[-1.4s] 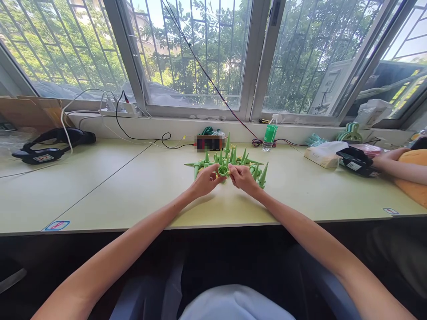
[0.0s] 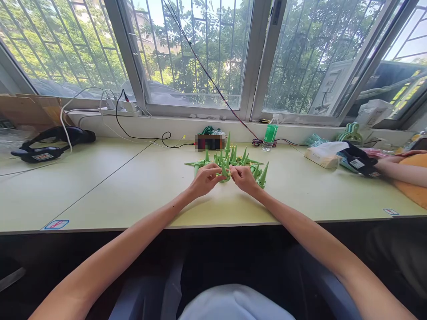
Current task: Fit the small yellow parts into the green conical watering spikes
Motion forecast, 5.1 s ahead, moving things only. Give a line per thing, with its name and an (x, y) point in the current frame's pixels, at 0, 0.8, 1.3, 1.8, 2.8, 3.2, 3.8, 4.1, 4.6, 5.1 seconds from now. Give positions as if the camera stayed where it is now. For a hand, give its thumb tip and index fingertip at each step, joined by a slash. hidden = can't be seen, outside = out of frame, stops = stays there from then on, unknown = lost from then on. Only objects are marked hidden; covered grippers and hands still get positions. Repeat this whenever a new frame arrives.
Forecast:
left hand: (227, 177)/(225, 177) (226, 173)/(219, 185) (227, 179)/(221, 181) (223, 173)/(220, 169) (226, 180)/(222, 178) (226, 175)/(220, 170) (226, 169)/(220, 183) (227, 175)/(219, 180) (226, 178)/(218, 177) (222, 175)/(224, 170)

